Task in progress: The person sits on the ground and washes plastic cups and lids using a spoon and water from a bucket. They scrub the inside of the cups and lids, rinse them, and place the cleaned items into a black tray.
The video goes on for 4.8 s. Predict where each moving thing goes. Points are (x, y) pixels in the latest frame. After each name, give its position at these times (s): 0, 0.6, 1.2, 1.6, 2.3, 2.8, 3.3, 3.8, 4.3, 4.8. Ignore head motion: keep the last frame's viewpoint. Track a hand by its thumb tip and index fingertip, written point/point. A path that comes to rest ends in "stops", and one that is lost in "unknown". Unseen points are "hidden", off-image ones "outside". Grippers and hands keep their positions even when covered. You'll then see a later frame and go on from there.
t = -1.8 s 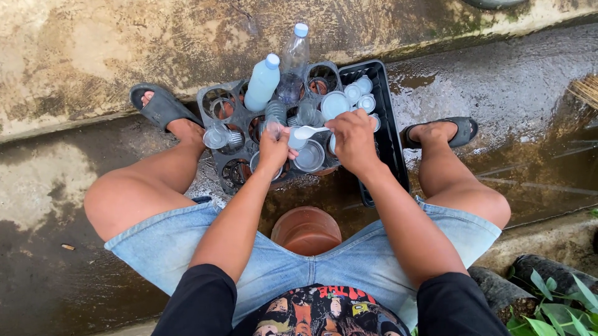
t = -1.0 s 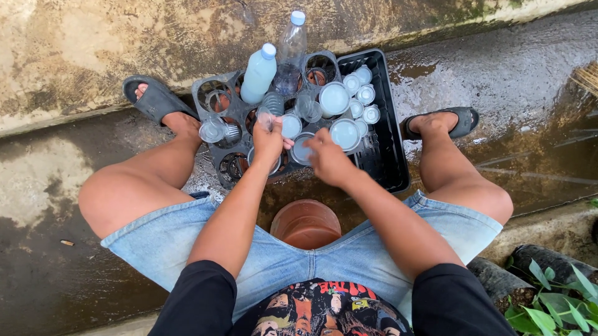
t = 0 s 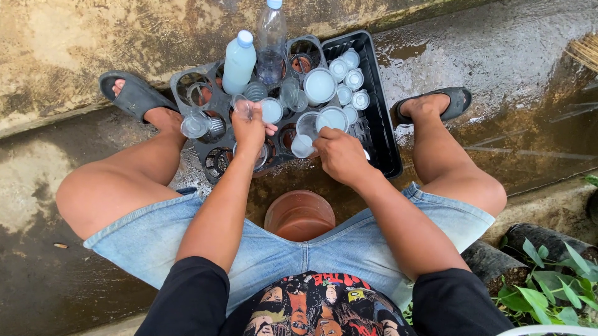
white plastic spoon: (363, 153) hidden hidden hidden (359, 159) hidden hidden hidden (244, 87) (270, 97)
small sauce cup with hinged lid: (268, 111) (276, 115) (287, 119) (290, 119) (285, 115) (252, 120) (235, 137) (232, 132) (224, 128) (229, 125)
tall empty clear plastic cup: (306, 134) (313, 148) (317, 146) (318, 145) (315, 139) (277, 87) (234, 94) (215, 90) (196, 86) (194, 83)
left hand: (255, 105)/(259, 106) (264, 107)/(265, 108) (277, 109)/(278, 111) (279, 109)/(281, 110) (274, 105)/(277, 108) (237, 115)/(240, 115) (220, 132)/(223, 135) (216, 130)/(220, 132) (209, 128)/(212, 129) (214, 123)/(218, 125)
right hand: (321, 146)/(322, 152) (331, 143)/(329, 144) (336, 139)/(333, 141) (337, 134)/(332, 137) (339, 127)/(333, 130) (306, 94)/(302, 91) (252, 104)/(249, 106) (225, 106)/(228, 109) (207, 101)/(214, 106) (227, 105)/(228, 103)

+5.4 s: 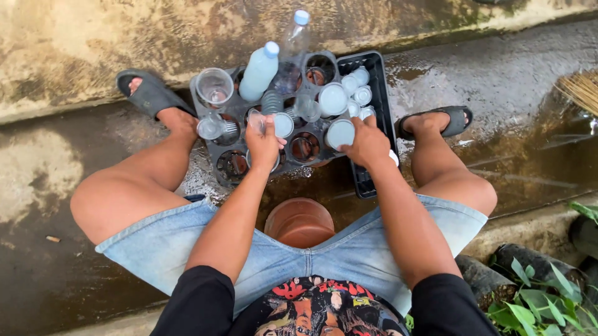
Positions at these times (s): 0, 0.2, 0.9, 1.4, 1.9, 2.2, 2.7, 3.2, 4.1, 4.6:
white plastic spoon: (392, 157) (386, 153) (381, 151) (382, 152) (356, 153) (348, 152) (341, 151) (341, 150) (341, 148) (330, 141)
small sauce cup with hinged lid: (280, 125) (293, 126) (300, 128) (296, 124) (284, 122) stops
large plastic cup of milky liquid: (340, 134) (340, 134) (338, 136) (332, 136) (308, 146) (303, 147) stops
left hand: (268, 119)/(271, 120) (282, 119)/(285, 120) (291, 119)/(292, 119) (284, 115)/(284, 114) (272, 114)/(274, 116) (272, 116)/(273, 117) (272, 115)/(273, 116) (272, 115)/(273, 115) (272, 114)/(274, 116) (268, 115)/(270, 116)
right hand: (341, 149)/(352, 122) (332, 155)/(348, 115) (333, 154)/(345, 119) (329, 155)/(341, 118) (308, 166)/(312, 127) (304, 165)/(305, 129) (301, 163)/(302, 127) (302, 164)/(300, 128) (290, 156)/(298, 127) (299, 149)/(299, 148)

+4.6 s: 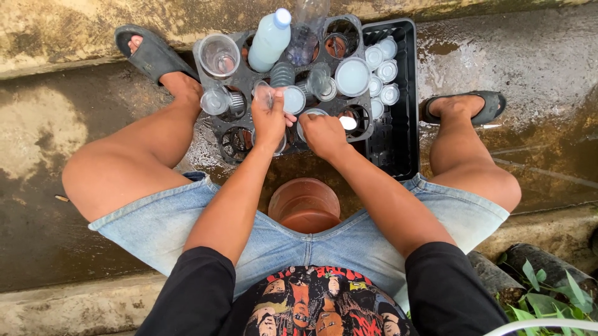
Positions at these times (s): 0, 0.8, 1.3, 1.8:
white plastic spoon: (345, 122) (348, 123) (316, 124) (295, 128)
right hand: (309, 129)/(309, 128) (307, 127)/(311, 128) (312, 119)/(308, 115) (308, 127)/(307, 124)

